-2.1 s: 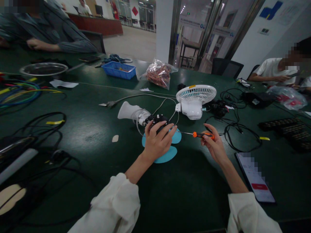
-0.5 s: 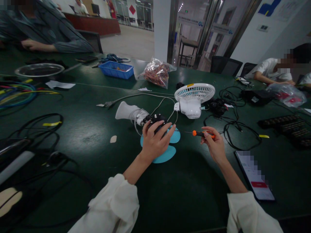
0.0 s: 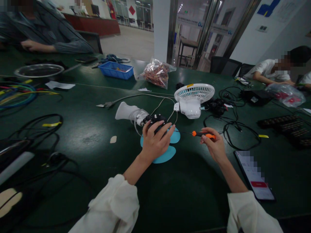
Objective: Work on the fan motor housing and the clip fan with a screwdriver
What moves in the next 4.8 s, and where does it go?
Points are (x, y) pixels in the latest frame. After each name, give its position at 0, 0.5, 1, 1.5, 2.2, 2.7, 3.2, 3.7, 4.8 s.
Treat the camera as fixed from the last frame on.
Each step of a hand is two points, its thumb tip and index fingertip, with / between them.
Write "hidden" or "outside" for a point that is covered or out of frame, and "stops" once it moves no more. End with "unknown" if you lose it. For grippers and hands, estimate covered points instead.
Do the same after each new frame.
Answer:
orange and black screwdriver: (199, 134) (199, 134) (198, 135) (192, 136) (188, 136) (191, 135) (191, 137) (189, 136) hidden
exposed fan motor assembly with blue blades: (150, 125) (150, 125) (150, 125) (150, 120) (142, 96) stops
left hand: (168, 136)/(176, 127) (168, 135)/(176, 127) (168, 135)/(175, 127) (165, 129)/(173, 122) (154, 104)/(161, 92) (179, 138)/(184, 130) (184, 147)/(187, 148) (185, 145)/(188, 147) (182, 142)/(185, 144)
right hand: (202, 136)/(202, 130) (203, 134)/(202, 130) (201, 135)/(199, 134) (195, 138)/(191, 137) (192, 140)/(189, 136) (194, 138)/(193, 136) (204, 131)/(199, 136) (194, 141)/(193, 133) (188, 109)/(193, 106)

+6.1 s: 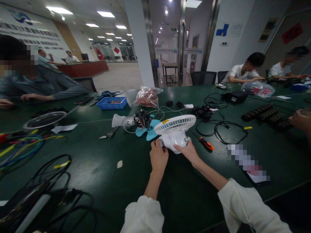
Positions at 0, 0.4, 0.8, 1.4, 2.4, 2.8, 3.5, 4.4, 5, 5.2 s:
white clip fan head with grille: (174, 133) (177, 136) (177, 139) (168, 141) (168, 140) (168, 140) (169, 140) (172, 141) stops
small pale blue knob: (188, 140) (188, 140) (188, 140) (186, 145) (191, 158) (192, 162) (192, 168) hidden hidden hidden
left hand: (163, 149)/(161, 140) (166, 150)/(161, 140) (163, 154)/(160, 149) (155, 155)/(153, 150) (157, 155)/(154, 148) (159, 155)/(155, 147) (173, 165)/(166, 152) (186, 188)/(186, 176) (184, 187)/(184, 175) (188, 190)/(188, 176)
right hand: (175, 146)/(182, 138) (179, 147)/(185, 140) (176, 154)/(184, 143) (171, 155)/(177, 143) (189, 159)/(186, 162) (191, 168)/(185, 168) (191, 170)/(185, 170) (186, 185)/(184, 173) (202, 169)/(196, 166) (197, 172)/(192, 170)

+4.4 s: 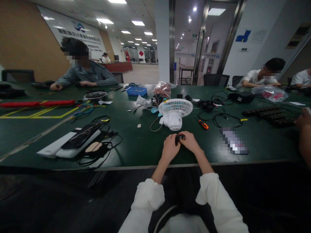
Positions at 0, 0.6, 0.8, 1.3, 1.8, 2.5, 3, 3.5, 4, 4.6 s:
white clip fan head with grille: (174, 114) (174, 114) (174, 114) (174, 114) (175, 115) (172, 109) (171, 109) (176, 108) (179, 105) (179, 105)
small turquoise knob: hidden hidden hidden hidden hidden hidden hidden (158, 107) (175, 128) (178, 125)
left hand: (177, 142)/(178, 136) (175, 140)/(177, 134) (178, 143)/(180, 136) (165, 112)/(165, 113) (179, 128)/(172, 120) (176, 123)/(174, 120) (174, 123)/(173, 122) (173, 121)/(173, 121) (169, 119)/(171, 118) (171, 122)/(173, 122)
right hand: (177, 137)/(177, 132) (190, 133)/(187, 132) (187, 136)/(183, 134) (186, 127)/(184, 124) (188, 128)/(186, 126) (155, 99)/(157, 97) unknown

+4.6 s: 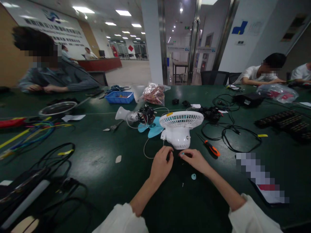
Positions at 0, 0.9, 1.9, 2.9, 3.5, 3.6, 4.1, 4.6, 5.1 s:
small turquoise knob: (181, 155) hidden (183, 183) (183, 180) (182, 177) (183, 176) (186, 175) (186, 170) (186, 176)
left hand: (171, 153)/(174, 152) (178, 155)/(181, 154) (177, 149)/(195, 156) (184, 184)/(190, 178) (185, 182)/(188, 182) (185, 181)/(188, 181) (185, 177)/(189, 177) (186, 173)/(190, 170) (187, 178)/(190, 177)
right hand: (180, 155)/(178, 156) (177, 173)/(173, 171) (185, 153)/(179, 176) (195, 178)/(190, 174) (193, 178)/(191, 179) (193, 179)/(191, 180) (193, 179)/(190, 178) (195, 180)/(190, 177) (198, 175)/(194, 176)

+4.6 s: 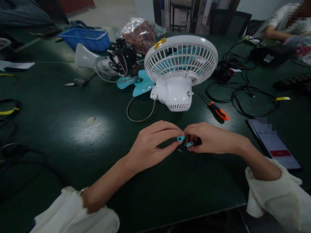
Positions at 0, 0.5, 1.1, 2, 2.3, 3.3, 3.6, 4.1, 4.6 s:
small pale blue knob: (190, 144) (193, 141) (191, 141) (194, 139) (194, 139) (194, 139) (197, 138) (201, 118) (199, 128)
small turquoise knob: (180, 138) (180, 145) (169, 144) hidden hidden (170, 144) stops
left hand: (180, 142)/(186, 138) (180, 148)/(185, 146) (171, 147)/(176, 145) (180, 147)/(183, 147) (178, 143)/(182, 142) (176, 142)/(180, 140) (178, 140)/(178, 137) (171, 131)/(174, 132) (171, 132)/(174, 132)
right hand: (191, 148)/(185, 145) (195, 143)/(190, 144) (189, 148)/(185, 148) (191, 135)/(190, 135) (191, 135)/(190, 135) (200, 129)/(199, 129) (199, 141)/(196, 138) (201, 125)/(196, 121) (200, 131)/(194, 128)

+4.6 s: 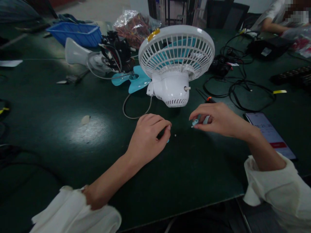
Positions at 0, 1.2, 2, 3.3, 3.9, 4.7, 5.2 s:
small pale blue knob: (195, 122) (193, 120) (192, 123) (190, 114) (184, 118) stops
small turquoise knob: (168, 140) (168, 140) (168, 140) (168, 140) (168, 140) (169, 129) (174, 134)
left hand: (168, 128)/(171, 128) (169, 128)/(171, 129) (171, 129)/(171, 128) (172, 131)/(172, 128) (169, 128)/(170, 127) (172, 133)/(171, 130) (174, 136)/(176, 135)
right hand: (197, 126)/(191, 124) (194, 122)/(191, 123) (195, 122)/(190, 123) (192, 115)/(187, 115) (186, 119)/(180, 119) stops

